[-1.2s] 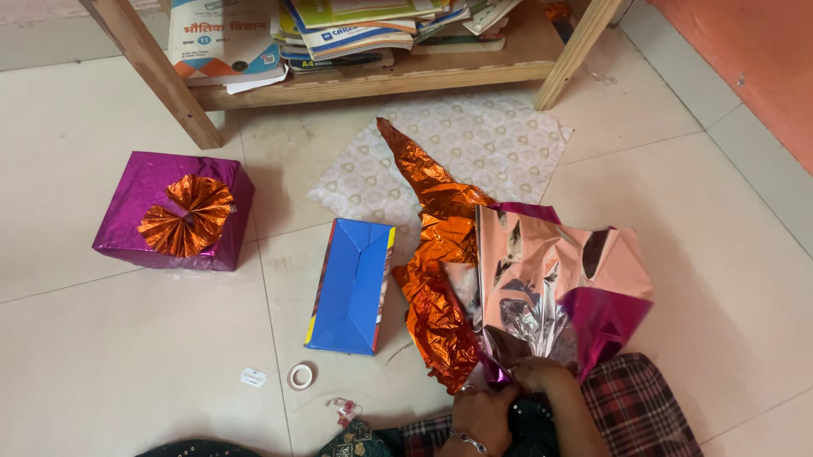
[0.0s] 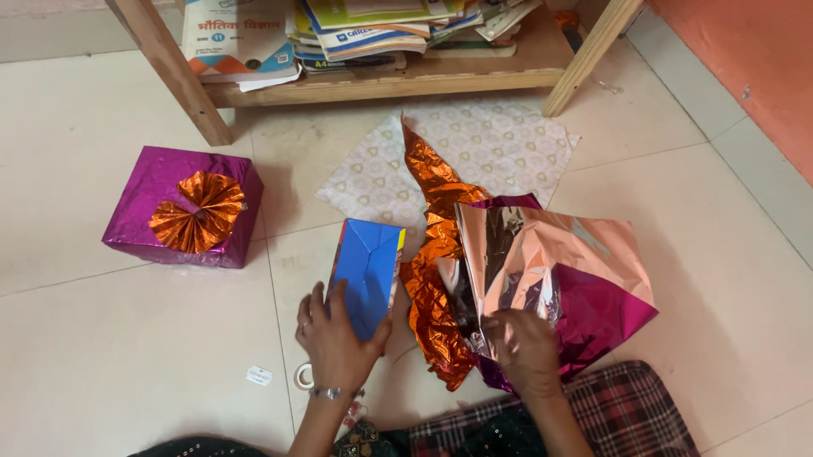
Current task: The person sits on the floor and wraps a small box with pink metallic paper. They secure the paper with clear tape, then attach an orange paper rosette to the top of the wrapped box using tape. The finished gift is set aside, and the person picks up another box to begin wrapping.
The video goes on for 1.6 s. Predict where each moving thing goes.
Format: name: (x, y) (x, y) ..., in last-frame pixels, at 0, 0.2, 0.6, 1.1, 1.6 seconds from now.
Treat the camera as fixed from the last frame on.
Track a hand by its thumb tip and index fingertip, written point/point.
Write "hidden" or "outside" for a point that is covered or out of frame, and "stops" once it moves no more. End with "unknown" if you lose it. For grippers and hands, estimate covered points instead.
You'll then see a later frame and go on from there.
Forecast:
blue Snakker cardboard box: (366, 278) (369, 276) (307, 312) (291, 343) (308, 287)
crumpled orange foil sheet: (436, 258) (435, 252) (437, 237) (413, 269) (406, 264)
left hand: (388, 321)/(343, 278) (392, 323)/(343, 261) (294, 350)/(239, 295) (246, 377)/(224, 325) (294, 315)/(244, 283)
right hand: (496, 325)/(496, 316) (433, 338)/(423, 318) (385, 293)/(378, 265) (326, 311)/(315, 289) (393, 352)/(405, 308)

